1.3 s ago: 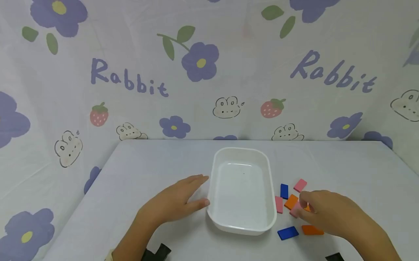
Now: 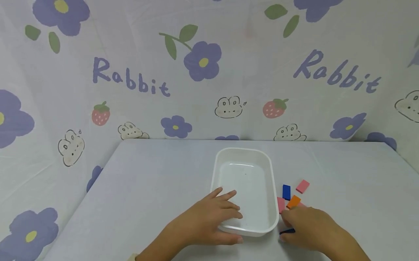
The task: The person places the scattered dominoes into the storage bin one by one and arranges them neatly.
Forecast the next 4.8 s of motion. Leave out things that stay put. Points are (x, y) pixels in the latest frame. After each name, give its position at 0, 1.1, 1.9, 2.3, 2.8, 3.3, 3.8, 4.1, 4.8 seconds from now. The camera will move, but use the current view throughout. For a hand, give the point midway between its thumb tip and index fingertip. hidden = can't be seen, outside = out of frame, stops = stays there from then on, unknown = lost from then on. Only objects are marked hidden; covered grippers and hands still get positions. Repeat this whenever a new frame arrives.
blue domino: (287, 232) (286, 234) (296, 215) (292, 203) (279, 197) (266, 188) (255, 182) (248, 180) (237, 175)
right hand: (280, 226) (278, 225) (285, 212) (281, 199) (270, 194) (260, 186) (250, 180) (243, 178) (234, 173)

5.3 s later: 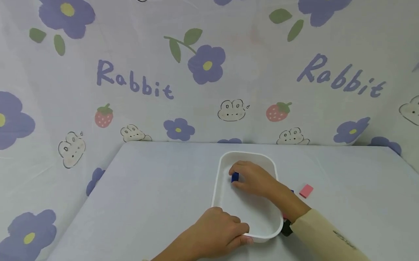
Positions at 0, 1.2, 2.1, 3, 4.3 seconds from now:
right hand: (233, 175) (236, 180) (234, 182) (259, 170) (284, 194)

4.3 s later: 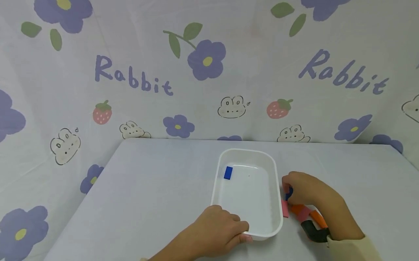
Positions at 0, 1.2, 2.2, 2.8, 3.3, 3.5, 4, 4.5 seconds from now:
blue domino: (289, 193) (288, 176) (264, 175) (252, 184) (249, 190) (248, 193) (247, 191) (246, 183)
right hand: (284, 192) (282, 175) (261, 174) (251, 183) (249, 188) (248, 189) (246, 189) (246, 196)

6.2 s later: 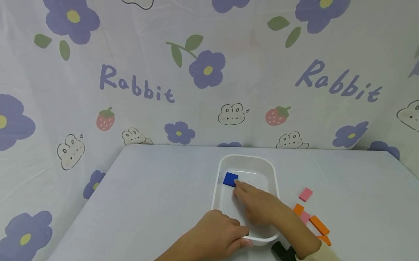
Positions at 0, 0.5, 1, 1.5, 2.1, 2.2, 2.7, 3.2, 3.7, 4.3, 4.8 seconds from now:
right hand: (239, 194) (238, 195) (239, 195) (239, 193) (236, 191) (236, 191) (235, 192) (262, 184) (289, 191) (297, 209) (299, 217)

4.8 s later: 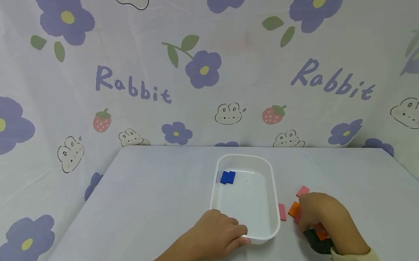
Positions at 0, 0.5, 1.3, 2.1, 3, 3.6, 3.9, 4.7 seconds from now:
orange domino: (321, 233) (320, 230) hidden hidden (296, 194) (288, 184) (283, 180) (269, 181)
right hand: (297, 214) (295, 212) (288, 202) (287, 202) (287, 191) (279, 181) (275, 178) (262, 179)

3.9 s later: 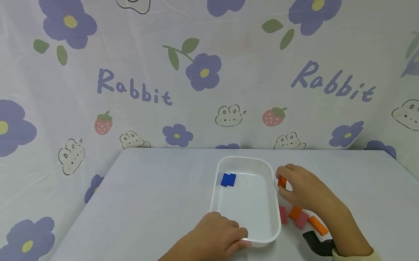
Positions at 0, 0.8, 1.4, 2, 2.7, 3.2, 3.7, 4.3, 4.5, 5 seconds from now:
orange domino: (282, 182) (267, 182) (260, 185) (252, 185) (246, 185) (247, 186) (247, 185) (240, 181) stops
right hand: (275, 180) (262, 181) (257, 185) (251, 182) (246, 183) (246, 184) (250, 194) (246, 196) (244, 195) (242, 192)

